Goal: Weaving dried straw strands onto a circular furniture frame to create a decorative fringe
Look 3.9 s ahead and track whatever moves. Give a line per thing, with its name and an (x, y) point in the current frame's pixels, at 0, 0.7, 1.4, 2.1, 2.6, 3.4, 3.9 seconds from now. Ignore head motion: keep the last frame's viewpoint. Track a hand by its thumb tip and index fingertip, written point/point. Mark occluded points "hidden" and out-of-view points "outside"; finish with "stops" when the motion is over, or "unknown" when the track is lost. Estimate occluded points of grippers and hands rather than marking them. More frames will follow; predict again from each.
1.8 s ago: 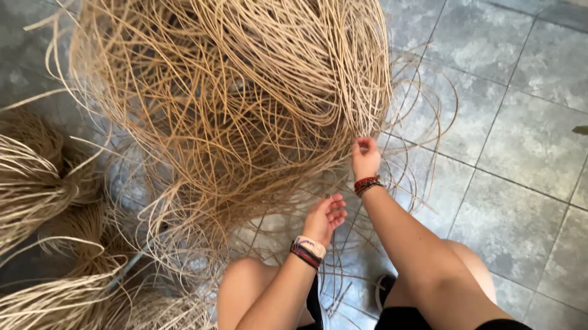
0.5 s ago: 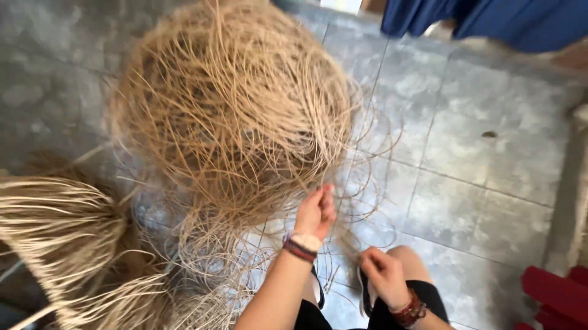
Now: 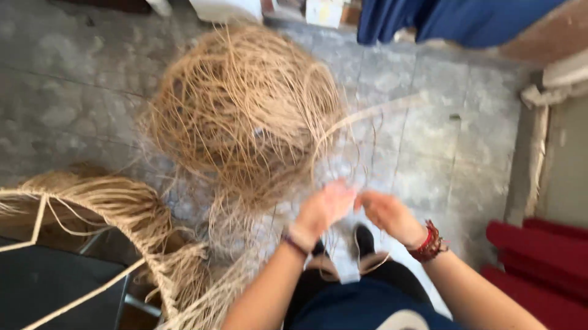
long dried straw strand: (335, 130) (363, 137) (373, 150) (369, 172) (394, 192) (348, 170) (328, 167)
left hand: (334, 185)/(348, 187) (343, 199)/(368, 194) (370, 183)/(390, 177) (375, 174)/(396, 172) (398, 237)/(405, 213) (352, 194)/(362, 206) (306, 244)/(317, 252)
right hand: (369, 203)/(356, 204) (397, 210)/(393, 225) (404, 247)/(393, 250) (412, 259)/(411, 270) (405, 196)/(401, 208) (345, 171)/(341, 173) (351, 120)/(352, 114)

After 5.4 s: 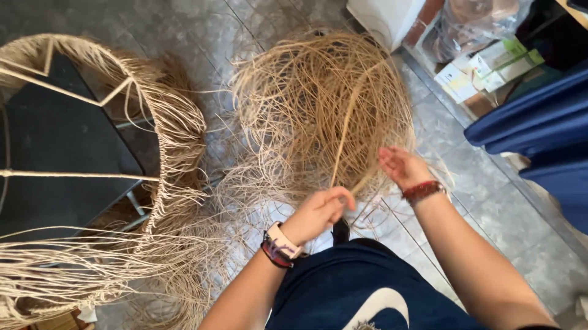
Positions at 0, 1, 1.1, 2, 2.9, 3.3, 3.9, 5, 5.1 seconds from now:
long dried straw strand: (344, 138) (346, 180) (342, 178) (328, 179) (310, 221) (295, 217) (281, 239) (146, 286) (121, 292)
left hand: (342, 199)/(355, 205) (332, 204)/(337, 216) (318, 210)/(326, 222) (319, 160)/(322, 145) (305, 210)/(329, 195) (264, 205)/(296, 201) (272, 259)/(272, 254) (135, 325)/(137, 319) outside
right hand: (393, 151)/(390, 148) (369, 131)/(357, 133) (386, 127)/(380, 129) (342, 175)/(338, 191) (312, 225)/(324, 249) (317, 217)/(317, 237) (297, 235)/(294, 234) (171, 259)/(175, 255) (160, 241)/(179, 241)

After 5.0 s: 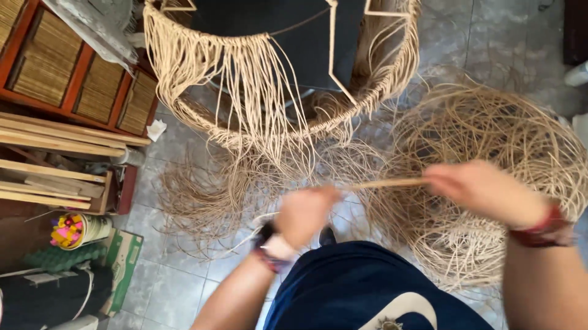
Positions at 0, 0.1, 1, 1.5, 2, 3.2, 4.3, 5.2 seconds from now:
long dried straw strand: (377, 184) (359, 171) (314, 108) (311, 92) (295, 90) (290, 102) (314, 64) (261, 23)
left hand: (337, 202)/(332, 198) (296, 186)/(285, 193) (270, 147)/(266, 158) (311, 109)/(302, 101) (266, 114)/(270, 121) (168, 149)/(170, 145) (295, 53)/(277, 35) (306, 62)/(289, 37)
right hand: (434, 189)/(425, 187) (446, 169)/(449, 182) (369, 83)/(364, 93) (332, 75)/(337, 83) (336, 65)/(343, 70) (330, 68)/(327, 69) (335, 53)/(330, 58) (294, 12)/(296, 20)

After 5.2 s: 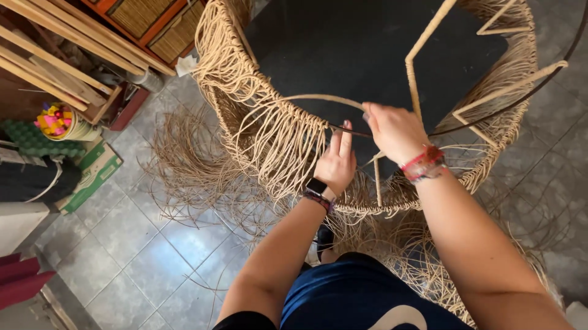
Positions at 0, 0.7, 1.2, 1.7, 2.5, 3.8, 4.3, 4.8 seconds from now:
long dried straw strand: (326, 98) (369, 156) (372, 152) (363, 157) (356, 176) (349, 164) (344, 168) (337, 165)
left hand: (351, 153)/(349, 124) (362, 195)/(371, 196) (364, 148)/(360, 146) (367, 168)/(360, 172) (354, 203)/(360, 202) (346, 241)/(355, 250) (346, 234)/(338, 253) (327, 238)/(318, 247)
right hand: (367, 114)/(367, 116) (380, 179)/(366, 170) (380, 163)/(374, 161) (372, 164)/(368, 161) (362, 168)/(362, 167) (350, 166)/(345, 166) (348, 167)/(343, 168) (342, 166)/(337, 166)

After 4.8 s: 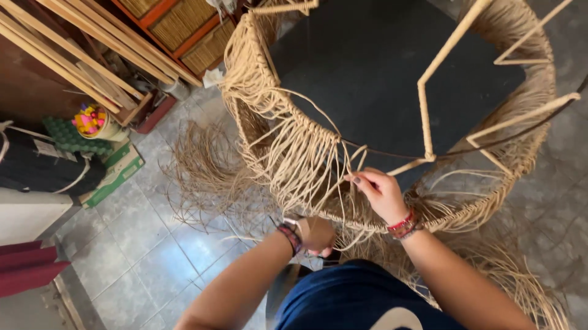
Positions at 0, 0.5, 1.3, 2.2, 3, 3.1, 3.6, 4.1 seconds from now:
long dried straw strand: (347, 179) (348, 176) (349, 173) (362, 159) (349, 177) (348, 176) (320, 175) hidden
left hand: (333, 251)/(324, 259) (334, 245)/(329, 257) (344, 192)/(348, 169) (361, 115)/(359, 115) (339, 180)/(353, 194) (341, 182)/(349, 197) (288, 211)/(302, 206) (303, 238)/(313, 227)
right hand: (352, 178)/(347, 178) (349, 179)/(346, 178) (348, 178)/(343, 183) (365, 182)/(355, 184) (349, 215)/(345, 217) (362, 201)/(364, 204) (344, 144)/(342, 137) (374, 273)/(389, 254)

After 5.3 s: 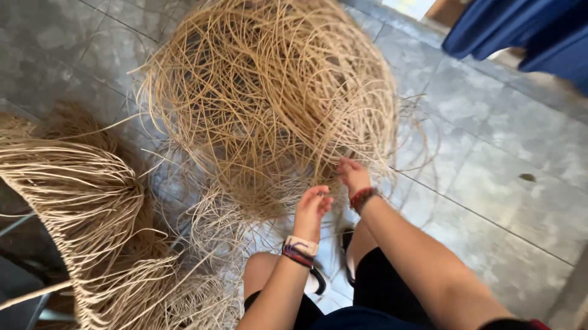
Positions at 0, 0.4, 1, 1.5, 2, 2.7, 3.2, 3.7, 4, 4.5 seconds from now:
long dried straw strand: hidden (327, 143) (438, 305) (522, 264) outside outside outside outside outside outside
left hand: (321, 195)/(326, 187) (314, 205)/(319, 201) (404, 206)/(416, 203) outside outside outside (493, 272)/(524, 305) (498, 281)/(524, 245) outside (446, 246)/(516, 260)
right hand: (343, 163)/(341, 157) (325, 145)/(325, 145) outside (557, 295)/(527, 327) outside outside/(559, 265) outside outside outside/(524, 301) outside

